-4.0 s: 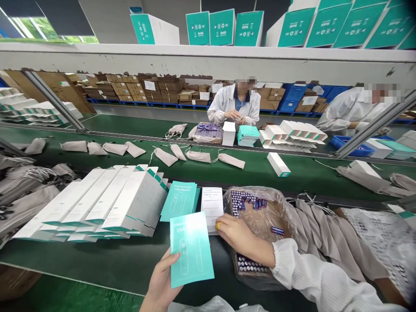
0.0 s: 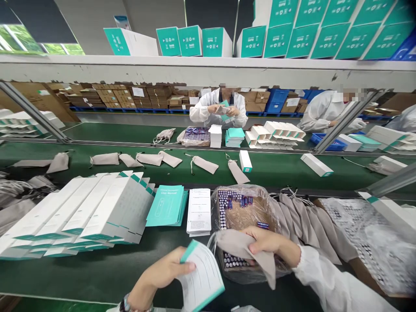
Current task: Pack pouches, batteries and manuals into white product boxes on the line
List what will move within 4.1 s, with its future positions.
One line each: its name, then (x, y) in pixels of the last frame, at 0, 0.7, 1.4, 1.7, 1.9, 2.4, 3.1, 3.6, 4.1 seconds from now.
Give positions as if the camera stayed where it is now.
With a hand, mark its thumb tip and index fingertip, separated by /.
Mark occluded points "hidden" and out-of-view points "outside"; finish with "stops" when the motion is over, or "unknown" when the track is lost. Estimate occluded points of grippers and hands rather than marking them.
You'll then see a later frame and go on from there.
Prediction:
teal user manual: (198, 273) (196, 229) (200, 235) (207, 233) (213, 234) (225, 223) (232, 202) (213, 214) (206, 228)
white instruction leaflet: (201, 277) (204, 237) (199, 253) (197, 261) (196, 266) (204, 248) hidden hidden hidden
grey drawstring pouch: (247, 248) (218, 236) (204, 238) (208, 230) (214, 234) (225, 232) (216, 208) (217, 208) (213, 227)
white and teal product box: hidden hidden hidden hidden hidden (46, 174) (202, 240) (203, 237) (202, 241)
left hand: (198, 265)/(205, 268) (208, 229)/(210, 225) (217, 252)/(206, 219) (213, 253)/(202, 220) (154, 231)/(151, 211) (44, 182)/(18, 185) (205, 254)/(205, 228) (212, 242)/(204, 225) (212, 238)/(204, 222)
right hand: (252, 253)/(240, 252) (216, 230)/(222, 212) (211, 236)/(211, 216) (199, 245)/(205, 222) (210, 231)/(214, 213) (226, 219)/(230, 206) (233, 196)/(235, 188) (210, 217)/(215, 200) (201, 234)/(214, 206)

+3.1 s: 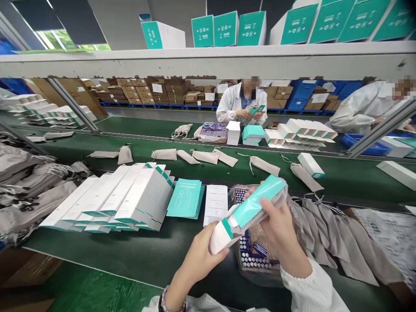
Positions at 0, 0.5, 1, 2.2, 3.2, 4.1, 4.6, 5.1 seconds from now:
teal user manual: (259, 201) (239, 211) (227, 224) hidden hidden hidden hidden hidden
grey drawstring pouch: (270, 206) (254, 206) (240, 226) (219, 243) (220, 239) hidden hidden hidden
white and teal product box: (222, 235) (230, 231) (230, 229) (232, 230) (222, 237) (226, 231) (225, 239) (222, 234)
left hand: (225, 250)/(225, 224) (231, 238)/(224, 221) (232, 235)/(224, 217) (230, 247)/(219, 224) (234, 248)/(222, 225) (221, 247)/(221, 238) (225, 254)/(227, 251) (217, 258)/(227, 257)
right hand: (261, 196)/(261, 187) (236, 213)/(240, 197) (225, 229)/(237, 203) (230, 243)/(225, 232) (229, 251)/(223, 239) (229, 235)/(226, 226) (235, 258)/(225, 241) (229, 266)/(223, 244)

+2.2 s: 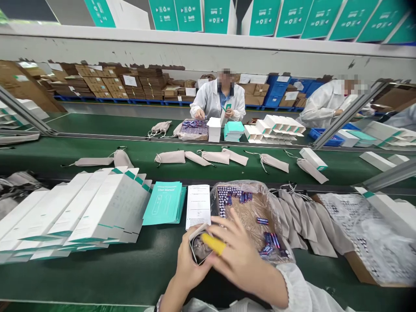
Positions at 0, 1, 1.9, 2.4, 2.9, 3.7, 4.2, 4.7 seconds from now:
white and teal product box: (200, 245) (186, 258) (189, 252) (193, 257) (193, 247) (175, 161) (174, 157) (174, 152)
teal user manual: (163, 203) (163, 203) (163, 203) (163, 203) (163, 203) (165, 200) (168, 220) (172, 243)
left hand: (211, 249)/(200, 228) (215, 250)/(203, 229) (200, 253)/(200, 244) (205, 260)/(206, 257) (198, 265)/(207, 263) (159, 204)/(154, 192) unknown
right hand: (210, 248)/(205, 236) (208, 256)/(201, 246) (208, 239)/(205, 230) (215, 262)/(204, 247) (209, 271)/(203, 250) (198, 162)/(198, 163) unknown

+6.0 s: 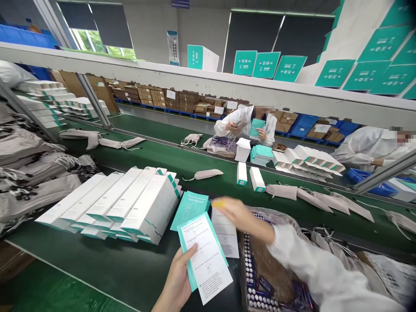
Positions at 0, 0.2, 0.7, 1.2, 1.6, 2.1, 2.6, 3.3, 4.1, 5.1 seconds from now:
teal user manual: (188, 260) (185, 264) (167, 248) (219, 252) (225, 263) (232, 252) (236, 249) (243, 257) (296, 242) (274, 244)
white instruction leaflet: (206, 258) (205, 259) (188, 253) (226, 266) (234, 276) (238, 261) hidden hidden (259, 258) hidden
grey drawstring pouch: (208, 174) (205, 175) (222, 203) (275, 238) (308, 266) (281, 265) (259, 260) (264, 253) (328, 258) (314, 258)
white and teal product box: hidden hidden hidden hidden hidden hidden hidden hidden (48, 199) (241, 264)
left hand: (202, 243)/(200, 236) (199, 249)/(195, 242) (184, 236)/(187, 221) (229, 254)/(232, 248) (238, 259)/(239, 250) (242, 244)/(240, 238) (254, 267)/(241, 236) (242, 276)/(235, 234) (122, 207)/(108, 185) (251, 286)/(246, 252)
right hand: (215, 211)/(209, 208) (207, 179)/(205, 172) (224, 209)/(222, 193) (268, 247)/(257, 217) (280, 247)/(264, 235) (268, 240)/(264, 228) (251, 244)/(246, 226) (237, 252)/(240, 232) (298, 234)/(286, 224) (268, 241)/(275, 217)

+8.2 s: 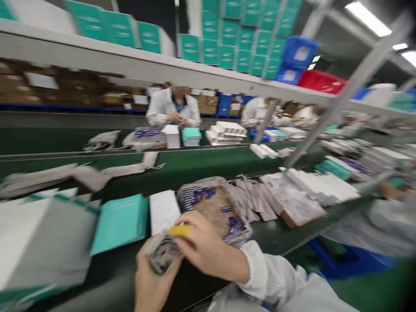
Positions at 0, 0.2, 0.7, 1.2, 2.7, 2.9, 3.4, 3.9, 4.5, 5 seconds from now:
teal user manual: (156, 247) (156, 256) (170, 252) (169, 251) (186, 240) (182, 239) (160, 251) hidden hidden hidden
grey drawstring pouch: (165, 255) (164, 255) (174, 247) (174, 244) (183, 258) (180, 255) hidden hidden (168, 249) (167, 248)
white and teal product box: hidden (162, 255) (173, 250) (173, 248) (178, 269) (176, 266) (162, 253) (161, 253) (169, 249) (169, 250)
bunch of purple batteries: hidden hidden hidden hidden hidden hidden hidden hidden (199, 196) (166, 253)
right hand: (170, 248)/(163, 242) (171, 239)/(165, 235) (179, 230)/(173, 233) (180, 225)/(170, 229) (188, 222)/(192, 228) (186, 217)/(189, 225) (172, 244)/(166, 246) (162, 260)/(154, 258) (197, 200)/(197, 199) (177, 249)/(163, 251)

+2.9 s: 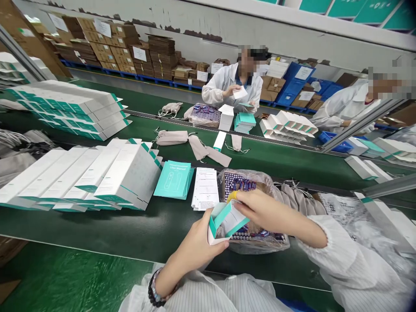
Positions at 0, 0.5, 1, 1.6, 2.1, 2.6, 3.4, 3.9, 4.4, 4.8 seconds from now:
teal user manual: (229, 220) (207, 219) hidden hidden hidden hidden hidden hidden hidden hidden
grey drawstring pouch: (220, 231) hidden hidden (210, 219) (209, 218) (210, 215) hidden hidden hidden hidden
white and teal product box: (215, 237) (209, 222) (205, 220) (210, 219) (210, 220) (212, 219) (210, 214) (207, 216) (209, 220) (208, 220)
bunch of purple batteries: hidden hidden hidden (241, 184) (214, 225) (213, 225) hidden hidden hidden hidden
left hand: (225, 241)/(221, 209) (220, 226)/(214, 204) (215, 226)/(209, 203) (218, 225)/(210, 205) (219, 225)/(209, 206) (220, 225)/(211, 207) (202, 221)/(208, 214) (205, 219)/(208, 214) (207, 232)/(212, 226) (203, 232)/(211, 229)
right hand: (237, 203)/(238, 211) (223, 221)/(215, 219) (207, 227)/(201, 221) (238, 187)/(238, 186) (222, 226)/(213, 222) (217, 222)/(218, 208) (211, 214)/(209, 200) (213, 212)/(209, 202) (216, 225)/(209, 217) (223, 226)/(211, 224)

